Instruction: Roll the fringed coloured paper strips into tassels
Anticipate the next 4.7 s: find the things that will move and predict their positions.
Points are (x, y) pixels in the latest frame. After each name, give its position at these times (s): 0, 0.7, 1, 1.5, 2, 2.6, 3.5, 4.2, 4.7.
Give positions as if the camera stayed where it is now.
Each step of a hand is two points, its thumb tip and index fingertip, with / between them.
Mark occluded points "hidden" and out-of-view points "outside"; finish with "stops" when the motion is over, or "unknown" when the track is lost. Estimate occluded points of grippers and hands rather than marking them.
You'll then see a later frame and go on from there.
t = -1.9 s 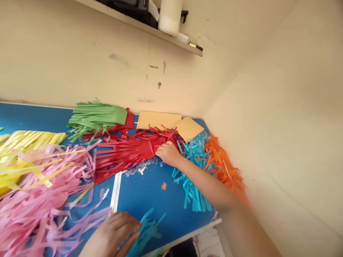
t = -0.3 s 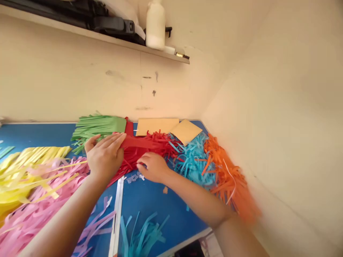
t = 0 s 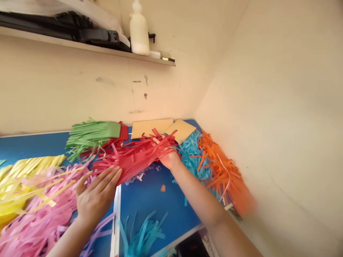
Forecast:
red fringed paper sheet (tassel): (134, 161) (144, 191) (144, 197) (149, 193) (150, 193) (149, 189) (150, 187) (148, 184) (147, 189)
left hand: (113, 183)/(123, 170) (128, 205)/(141, 197) (124, 224)/(136, 206) (142, 190)/(138, 196) (143, 187)/(136, 192) (143, 200)/(145, 192) (141, 186)/(135, 193) (144, 188)/(145, 188) (135, 197)/(139, 196)
right hand: (160, 140)/(155, 136) (152, 198)/(145, 198) (158, 206)/(151, 205) (156, 187)/(159, 189) (156, 185)/(160, 186) (161, 196)/(154, 190) (156, 181)/(161, 182) (153, 181)/(154, 182) (157, 185)/(159, 185)

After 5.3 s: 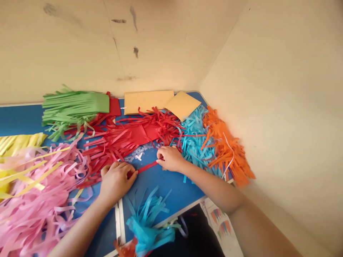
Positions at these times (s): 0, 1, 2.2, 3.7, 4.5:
red fringed paper sheet (tassel): (146, 168) (148, 169) (145, 169) (122, 182) (154, 183)
left hand: (136, 170)/(134, 173) (135, 176)/(137, 174) (141, 174)/(146, 173) (119, 187)/(123, 181) (152, 184)/(155, 185)
right hand: (157, 160)/(159, 160) (158, 163)/(159, 164) (147, 170)/(150, 172) (156, 155)/(156, 156) (158, 181)/(160, 179)

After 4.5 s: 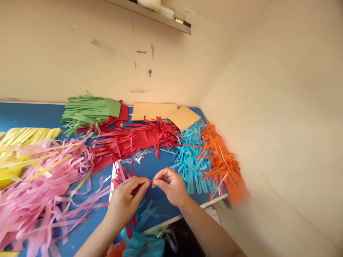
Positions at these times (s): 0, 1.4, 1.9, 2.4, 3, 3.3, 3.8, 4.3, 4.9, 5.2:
red fringed paper sheet (tassel): (150, 182) (150, 188) (149, 194) (147, 200) (135, 210) (138, 212) (144, 206) (130, 224) stops
thin white ribbon: (227, 168) (227, 168) (225, 170) (183, 166) (148, 188) (149, 190) (198, 180) (212, 171) stops
left hand: (149, 182)/(151, 185) (145, 192)/(151, 191) unknown
right hand: (154, 181)/(156, 180) (153, 188)/(154, 186) (215, 147)/(212, 152) (189, 159)/(187, 163) (148, 192)/(148, 198) (148, 194)/(148, 193) (238, 151)/(238, 157) (195, 151)/(196, 146) (68, 164)/(63, 163) (63, 181)/(62, 178)

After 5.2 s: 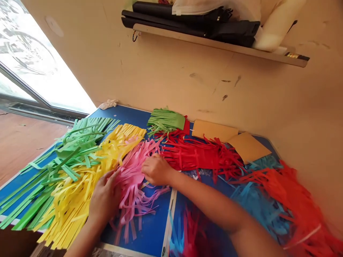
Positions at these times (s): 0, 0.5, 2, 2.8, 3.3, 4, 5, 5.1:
pink fringed paper sheet (tassel): (133, 175) (121, 181) (136, 180) (137, 171) (164, 97) (222, 207) (214, 196) (211, 196)
left hand: (119, 182)/(120, 172) (98, 185)/(92, 184) (134, 181)/(135, 180) (125, 155)/(122, 155) (143, 107)/(146, 98) (193, 206)/(203, 202) (196, 218)/(200, 198) (202, 211)/(199, 197)
right hand: (147, 169)/(145, 166) (141, 174)/(143, 172) (143, 182)/(146, 182) (132, 201)/(134, 190) (136, 200)/(137, 195) (296, 202)/(281, 193) (211, 206)/(206, 205) (210, 200)/(207, 202)

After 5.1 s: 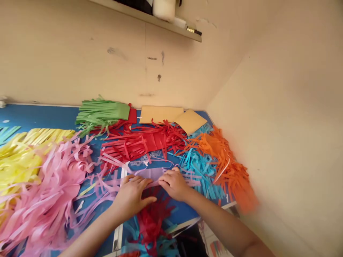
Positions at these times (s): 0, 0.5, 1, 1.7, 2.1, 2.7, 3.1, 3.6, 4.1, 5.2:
pink fringed paper sheet (tassel): (152, 176) (150, 173) (150, 174) (148, 173) (146, 171) (147, 170) (145, 170) (147, 172) stops
left hand: (151, 192)/(149, 181) (139, 172)/(137, 175) (139, 171)/(136, 176) (141, 183)/(142, 181) (138, 178)/(139, 176) (139, 170)/(134, 175) (141, 174)/(143, 174) (135, 178)/(139, 176) (139, 173)/(135, 177) (137, 177)/(142, 174)
right hand: (159, 179)/(158, 181) (156, 168)/(160, 172) (154, 167)/(161, 171) (157, 180)/(151, 175) (157, 172)/(156, 172) (155, 164)/(158, 166) (151, 170)/(153, 171) (154, 170)/(155, 170) (159, 166)/(162, 166) (153, 169)/(154, 171)

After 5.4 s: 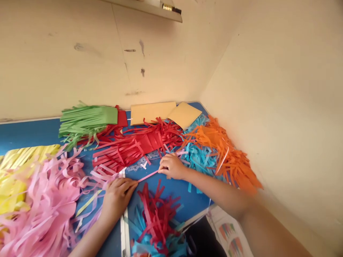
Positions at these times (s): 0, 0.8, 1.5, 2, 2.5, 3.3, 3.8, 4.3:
pink fringed paper sheet (tassel): (147, 176) (150, 172) (126, 215) (120, 227) (135, 210) (152, 190) (154, 197) (161, 198)
left hand: (136, 183)/(137, 183) (146, 178)/(149, 176) (121, 220)/(124, 216) (116, 234)/(126, 220) unknown
right hand: (158, 172)/(160, 171) (153, 171)/(156, 172) (122, 224)/(130, 217) (113, 231)/(119, 224) (140, 167)/(139, 168) (155, 190)/(155, 187) (153, 201)/(154, 195) (163, 198)/(163, 200)

